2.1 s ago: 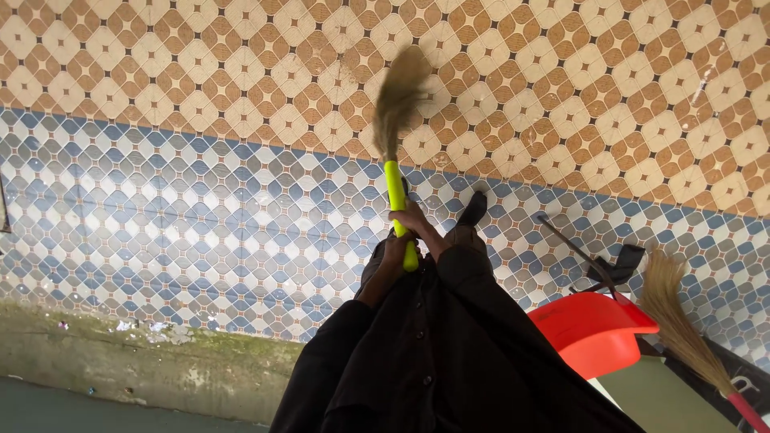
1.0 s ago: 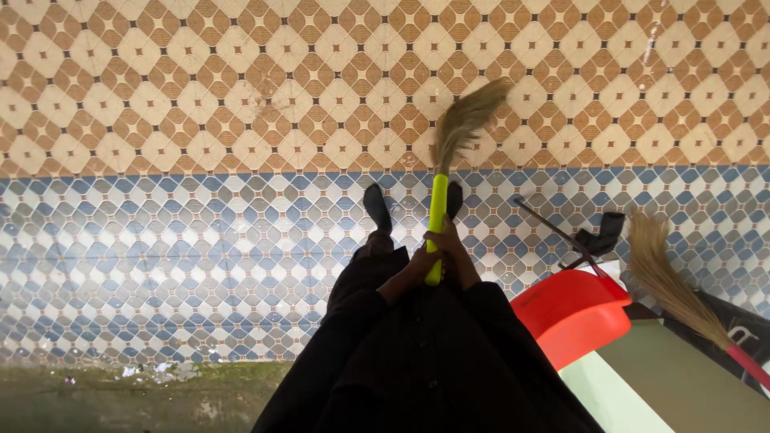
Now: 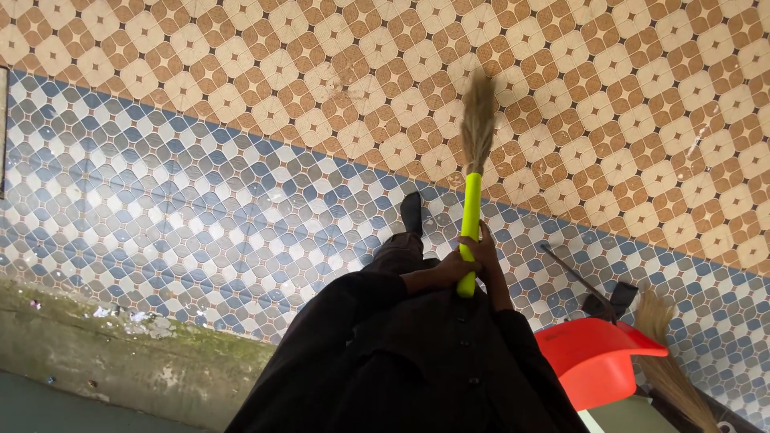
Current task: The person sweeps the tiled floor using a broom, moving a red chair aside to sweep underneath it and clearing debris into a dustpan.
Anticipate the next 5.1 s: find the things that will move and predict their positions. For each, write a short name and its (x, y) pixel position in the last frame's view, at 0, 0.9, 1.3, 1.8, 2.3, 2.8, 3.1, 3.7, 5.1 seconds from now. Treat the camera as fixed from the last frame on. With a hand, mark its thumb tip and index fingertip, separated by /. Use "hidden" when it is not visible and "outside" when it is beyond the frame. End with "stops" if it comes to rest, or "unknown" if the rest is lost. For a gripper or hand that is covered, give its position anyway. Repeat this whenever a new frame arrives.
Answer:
grass broom with neon green handle: (474, 179) (384, 244) (286, 167) (252, 139) (325, 159) (198, 153) (196, 113) (328, 105) (418, 6)
left hand: (481, 267)/(477, 258) (372, 300)/(371, 301) (288, 231)/(291, 235) (300, 230)/(303, 227) (313, 225)/(315, 230) (222, 207)/(230, 210) (255, 201)/(256, 201) (313, 165)/(312, 174) (346, 76)/(342, 80)
right hand: (459, 235)/(472, 216) (356, 276)/(369, 266) (272, 214)/(284, 197) (269, 212)/(283, 180) (300, 202)/(313, 194) (205, 202)/(215, 180) (223, 186)/(236, 154) (296, 143)/(313, 134) (349, 42)/(377, 48)

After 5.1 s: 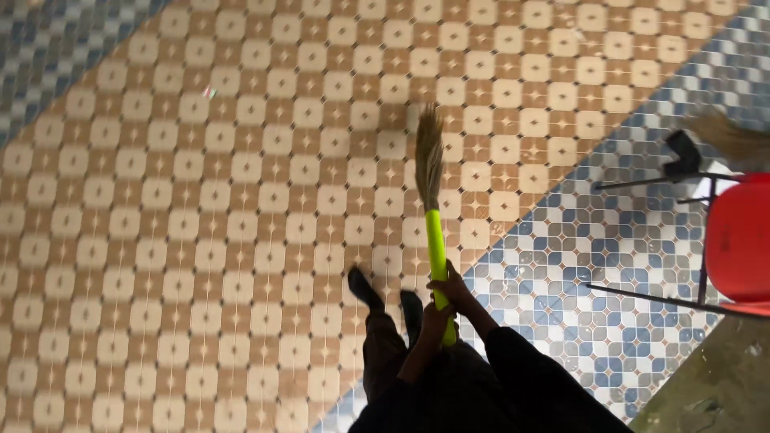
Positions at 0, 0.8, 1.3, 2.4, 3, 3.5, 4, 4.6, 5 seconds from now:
grass broom with neon green handle: (433, 218) (269, 288) (349, 165) (285, 168) (387, 90) (288, 213) (253, 159) (336, 49) (247, 102)
left hand: (455, 305)/(453, 309) (334, 315)/(345, 316) (400, 244)/(397, 240) (360, 200)/(365, 204) (419, 144)/(422, 153) (344, 231)/(351, 231) (343, 182)/(337, 187) (359, 90)/(365, 100) (294, 133)/(300, 138)
right hand: (428, 285)/(437, 263) (307, 294)/(308, 268) (370, 234)/(373, 203) (327, 204)/(316, 189) (395, 137)/(400, 132) (323, 249)/(318, 235) (315, 194)/(308, 178) (335, 84)/(342, 85) (265, 135)/(267, 129)

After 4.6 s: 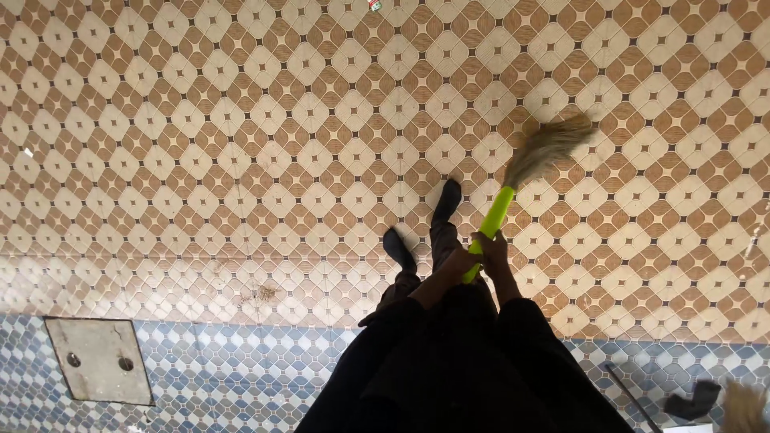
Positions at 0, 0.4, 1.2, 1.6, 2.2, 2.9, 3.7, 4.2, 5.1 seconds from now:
grass broom with neon green handle: (507, 192) (388, 163) (496, 83) (440, 46) (296, 25) outside outside outside outside
left hand: (489, 256)/(486, 262) (402, 241)/(404, 244) (491, 189)/(487, 193) (449, 130)/(449, 137) (375, 95)/(376, 96) outside outside outside outside
right hand: (474, 231)/(480, 228) (378, 223)/(385, 204) (470, 158)/(481, 146) (425, 107)/(431, 96) (341, 94)/(338, 75) outside outside outside outside

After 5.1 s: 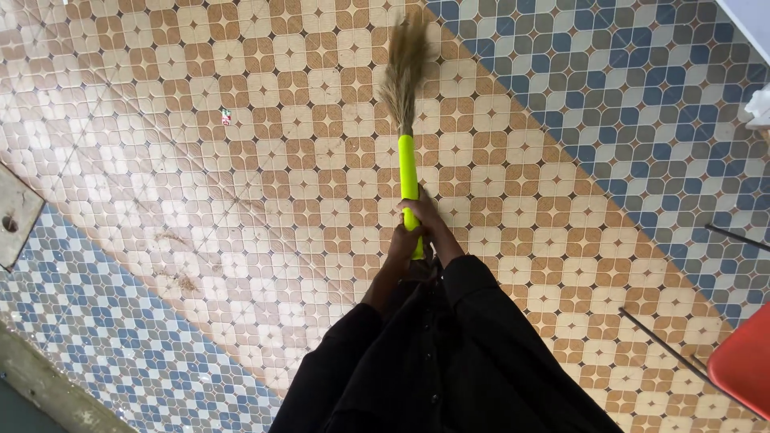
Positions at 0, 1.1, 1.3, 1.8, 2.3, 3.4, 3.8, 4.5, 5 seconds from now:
grass broom with neon green handle: (405, 141) (393, 112) (365, 68) (415, 30) (520, 43) outside outside outside outside
left hand: (424, 229)/(423, 234) (399, 182)/(400, 190) (397, 143)/(394, 153) (493, 143)/(485, 141) (508, 128)/(505, 134) outside/(468, 4) outside outside outside
right hand: (397, 204)/(403, 186) (377, 178)/(377, 164) (366, 119)/(367, 119) (450, 120)/(445, 96) (486, 95)/(495, 91) outside outside outside outside

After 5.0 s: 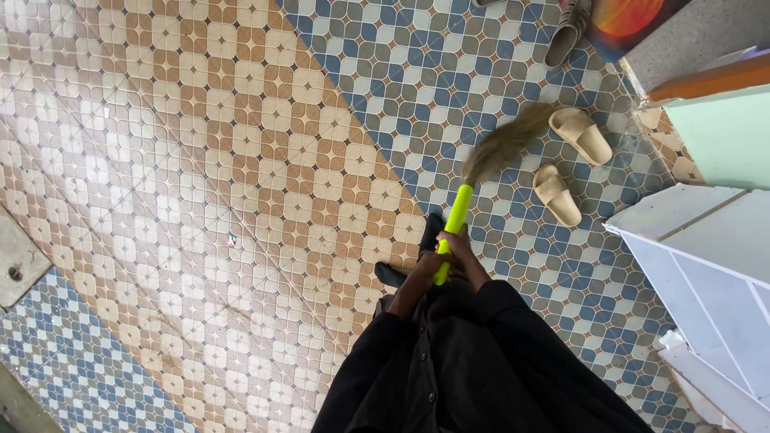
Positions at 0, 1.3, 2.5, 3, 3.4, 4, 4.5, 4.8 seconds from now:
grass broom with neon green handle: (464, 190) (378, 68) outside outside outside outside outside outside
left hand: (455, 257)/(456, 259) (382, 146)/(386, 151) (334, 55)/(338, 63) outside outside outside outside outside
right hand: (438, 231)/(451, 219) (362, 125)/(376, 107) (305, 35)/(312, 24) outside outside outside outside outside

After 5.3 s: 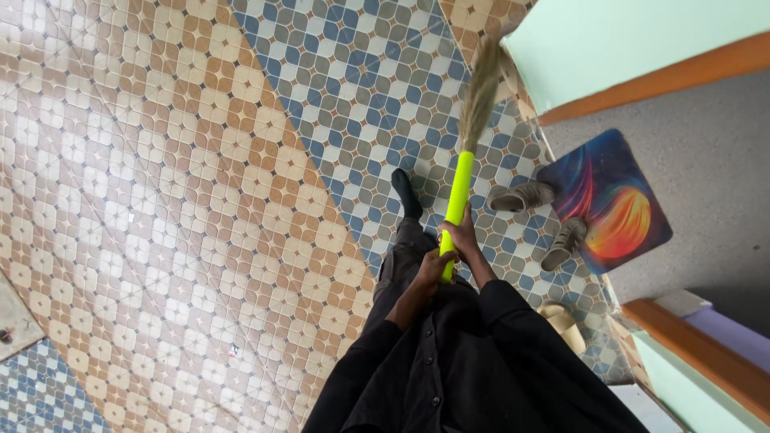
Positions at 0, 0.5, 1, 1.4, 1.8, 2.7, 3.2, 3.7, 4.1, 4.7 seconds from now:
grass broom with neon green handle: (466, 156) (403, 118) (455, 30) (416, 42) outside outside outside outside outside outside
left hand: (455, 252)/(456, 253) (422, 200)/(424, 204) (443, 146)/(443, 151) (424, 119)/(427, 127) (431, 98)/(432, 103) (416, 32)/(417, 42) (465, 5)/(468, 16) outside outside outside
right hand: (442, 224)/(458, 199) (399, 180)/(409, 156) (427, 119)/(448, 92) (402, 100)/(414, 84) (402, 75)/(409, 50) (384, 17)/(386, 8) outside outside outside outside

